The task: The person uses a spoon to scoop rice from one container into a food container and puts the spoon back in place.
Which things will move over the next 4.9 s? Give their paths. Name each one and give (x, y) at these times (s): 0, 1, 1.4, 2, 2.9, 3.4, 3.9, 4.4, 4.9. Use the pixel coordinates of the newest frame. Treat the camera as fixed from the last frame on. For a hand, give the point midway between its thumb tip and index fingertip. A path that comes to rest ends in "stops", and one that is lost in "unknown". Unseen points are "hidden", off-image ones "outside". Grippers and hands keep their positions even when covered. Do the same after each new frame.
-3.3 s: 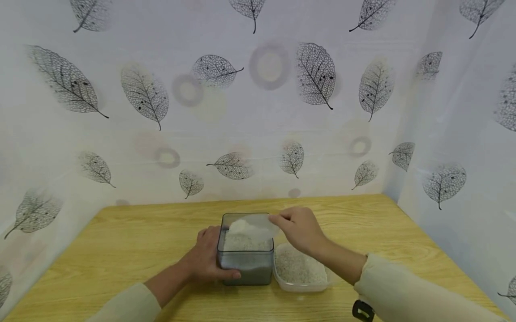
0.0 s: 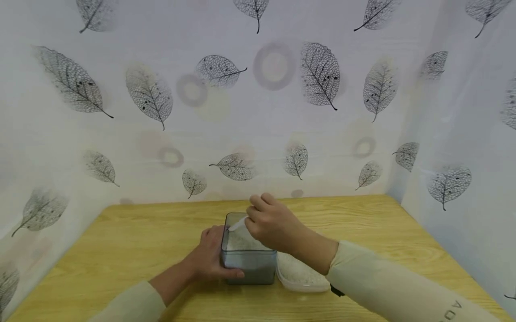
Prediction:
translucent plastic rice scoop: (239, 226) (238, 240) (243, 239) (251, 234) (304, 219) (325, 245) (328, 240) (277, 215) (247, 225)
right hand: (255, 221) (250, 234) (258, 235) (272, 230) (329, 221) (346, 242) (344, 229) (298, 205) (257, 212)

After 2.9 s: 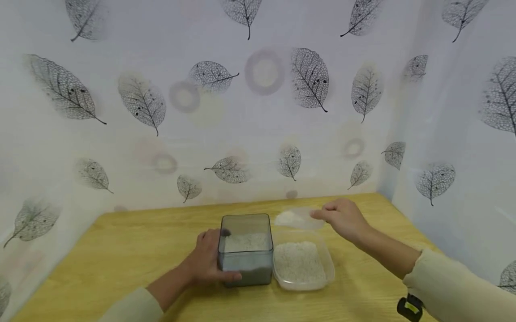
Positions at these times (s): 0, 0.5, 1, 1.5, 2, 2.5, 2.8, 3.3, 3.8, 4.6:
translucent plastic rice scoop: (298, 218) (319, 242) (322, 237) (272, 214) (243, 226) (231, 243) stops
right hand: (322, 219) (339, 238) (337, 226) (292, 204) (252, 213) (243, 236) stops

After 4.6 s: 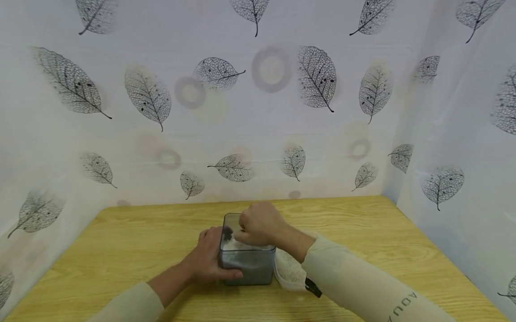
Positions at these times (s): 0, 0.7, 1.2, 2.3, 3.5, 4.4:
translucent plastic rice scoop: (235, 243) (237, 241) (245, 236) (283, 212) (328, 242) (331, 241)
right hand: (247, 233) (252, 230) (265, 226) (309, 207) (350, 235) (347, 232)

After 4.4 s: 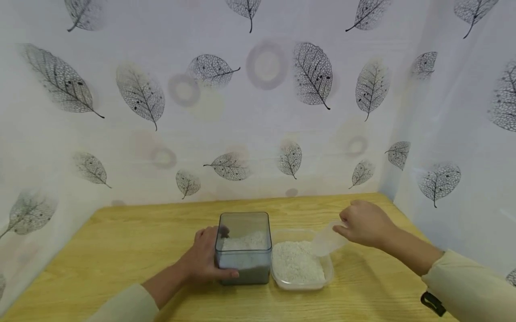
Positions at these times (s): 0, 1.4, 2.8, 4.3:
translucent plastic rice scoop: (327, 240) (286, 210) (236, 243) (243, 236)
right hand: (343, 231) (306, 205) (250, 238) (269, 230)

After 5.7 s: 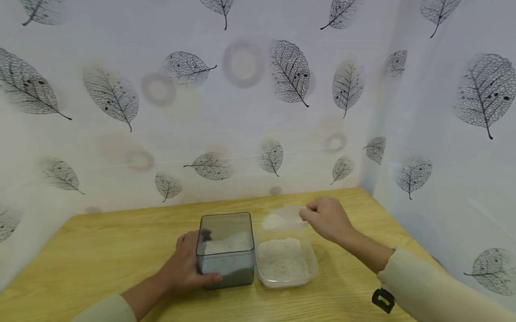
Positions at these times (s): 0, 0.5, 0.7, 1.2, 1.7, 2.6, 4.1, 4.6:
translucent plastic rice scoop: (285, 217) (315, 239) (320, 241) (324, 245) (314, 227) (235, 233) (230, 247) (224, 242)
right hand: (312, 219) (342, 232) (345, 230) (347, 229) (336, 213) (238, 213) (244, 235) (242, 233)

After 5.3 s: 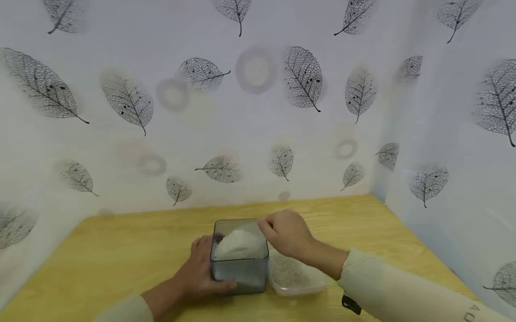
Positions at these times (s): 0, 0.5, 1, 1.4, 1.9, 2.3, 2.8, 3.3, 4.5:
translucent plastic rice scoop: (244, 240) (252, 226) (282, 218) (305, 232) (314, 259) (309, 255) (312, 243) (297, 211) (236, 251)
right hand: (267, 230) (281, 219) (309, 214) (330, 229) (338, 246) (332, 244) (331, 235) (321, 210) (244, 240)

